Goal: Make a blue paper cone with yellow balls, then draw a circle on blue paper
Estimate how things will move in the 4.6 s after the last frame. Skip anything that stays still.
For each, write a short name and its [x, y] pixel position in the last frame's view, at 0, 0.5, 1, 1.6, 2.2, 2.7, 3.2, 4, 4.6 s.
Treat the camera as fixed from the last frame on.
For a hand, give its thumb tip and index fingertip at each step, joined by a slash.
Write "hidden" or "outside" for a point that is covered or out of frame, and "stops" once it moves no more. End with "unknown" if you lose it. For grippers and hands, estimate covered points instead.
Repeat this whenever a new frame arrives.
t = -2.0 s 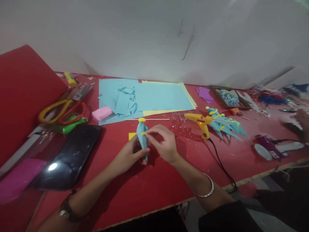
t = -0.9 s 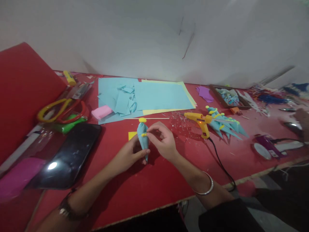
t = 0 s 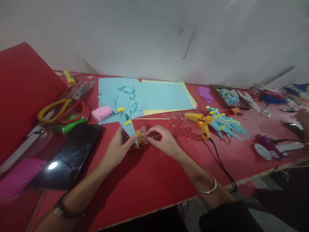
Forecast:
blue paper cone with yellow balls: [127, 125] [130, 126] [132, 127] [136, 130] [136, 131] [136, 130] [136, 130] [138, 138] [139, 137]
small yellow paper piece: [140, 137] [141, 136] [141, 136] [142, 137] [143, 139] [144, 138] [143, 138] [128, 139] [128, 139]
left hand: [139, 133]/[135, 130] [139, 135]/[137, 132] [140, 136]/[139, 132] [143, 139]/[142, 137] [143, 140]/[143, 135] [143, 140]/[144, 133] [143, 140]/[143, 135] [145, 150]/[146, 148] [148, 145]/[143, 151]
right hand: [149, 138]/[146, 137] [147, 137]/[145, 133] [146, 135]/[140, 132] [146, 138]/[144, 141] [153, 124]/[153, 130] [150, 128]/[148, 126] [150, 127]/[149, 129] [150, 130]/[148, 131] [149, 131]/[149, 132]

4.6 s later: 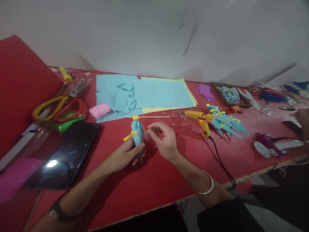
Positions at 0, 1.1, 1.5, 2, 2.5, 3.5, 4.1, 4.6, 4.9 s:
blue paper cone with yellow balls: [138, 135] [140, 136] [141, 138] [139, 134] [128, 126] [133, 129] stops
small yellow paper piece: [127, 137] [128, 138] [129, 138] [127, 137] [139, 139] [138, 140] [141, 140] stops
tiny yellow paper ball: [148, 130] [141, 134] [142, 135] hidden hidden hidden hidden hidden hidden
left hand: [147, 144]/[142, 149] [149, 146]/[144, 149] [149, 147]/[144, 149] [147, 147]/[142, 147] [139, 135]/[134, 137] [140, 140]/[140, 139] stops
right hand: [148, 130]/[148, 131] [145, 135]/[141, 136] [145, 135]/[144, 133] [153, 128]/[151, 128] [149, 133]/[142, 134] [143, 139]/[142, 141] [151, 125]/[150, 127] [151, 128]/[145, 128] [149, 131]/[144, 134]

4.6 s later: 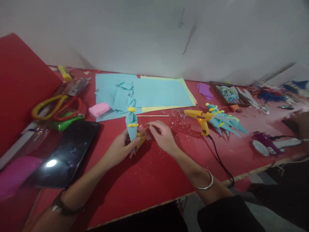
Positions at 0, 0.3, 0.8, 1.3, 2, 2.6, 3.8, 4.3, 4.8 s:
blue paper cone with yellow balls: [132, 128] [132, 128] [132, 128] [132, 128] [132, 128] [132, 127] [132, 127] [129, 129] [136, 133]
tiny yellow paper ball: [149, 125] [148, 128] [146, 132] [154, 123] [155, 121] [155, 127] hidden hidden [149, 126]
left hand: [141, 138]/[140, 136] [141, 138]/[140, 137] [141, 138]/[141, 136] [140, 138]/[141, 135] [141, 138]/[140, 136] [142, 137]/[140, 137] [138, 136]/[143, 138] [140, 136]/[138, 152] [146, 139]/[143, 152]
right hand: [151, 127]/[145, 126] [148, 130]/[144, 133] [148, 134]/[145, 135] [154, 123]/[152, 126] [154, 122]/[153, 125] [154, 123]/[151, 120] [151, 124]/[151, 130] [150, 127]/[146, 124] [150, 127]/[147, 123]

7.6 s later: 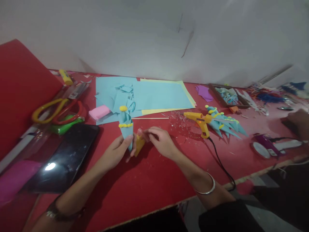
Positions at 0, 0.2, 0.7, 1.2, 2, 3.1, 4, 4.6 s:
blue paper cone with yellow balls: [127, 128] [131, 130] [134, 129] [136, 132] [138, 132] [140, 132] [138, 130] [138, 129]
small yellow paper piece: [140, 144] [139, 145] [139, 145] [140, 146] [139, 148] [140, 152] [140, 150] [142, 147]
left hand: [137, 135]/[135, 149] [139, 136]/[134, 154] [139, 136]/[134, 154] [141, 140]/[133, 160] [141, 140]/[134, 162] [140, 140]/[134, 165] [140, 138]/[135, 159] [140, 138]/[135, 157]
right hand: [150, 134]/[142, 135] [147, 139]/[141, 138] [146, 138]/[136, 138] [147, 140]/[139, 144] [142, 143]/[137, 144] [144, 152]/[146, 154] [144, 150]/[147, 153] [152, 128]/[148, 133]

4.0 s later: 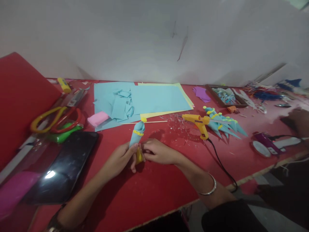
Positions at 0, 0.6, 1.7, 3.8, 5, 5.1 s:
blue paper cone with yellow balls: [137, 135] [137, 134] [134, 133] [143, 152] [140, 146] [139, 147]
small yellow paper piece: [140, 155] [141, 152] [139, 152] [134, 145] [130, 146] [129, 146]
left hand: [139, 143]/[135, 165] [139, 143]/[135, 163] [136, 142]/[130, 160] [144, 164]/[127, 169] [149, 157]/[146, 156] [147, 154]/[145, 155]
right hand: [144, 155]/[147, 158] [150, 133]/[147, 137] [150, 129]/[153, 139] [146, 133]/[147, 135] [145, 147]/[146, 153] [143, 149]/[145, 155]

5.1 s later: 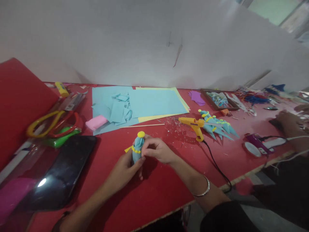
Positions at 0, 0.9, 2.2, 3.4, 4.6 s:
small yellow paper piece: [128, 150] [142, 150] hidden hidden [143, 151]
right hand: [141, 152]/[144, 158] [148, 137]/[148, 138] [140, 148]/[139, 145] [140, 147]/[140, 148] [151, 139]/[153, 143]

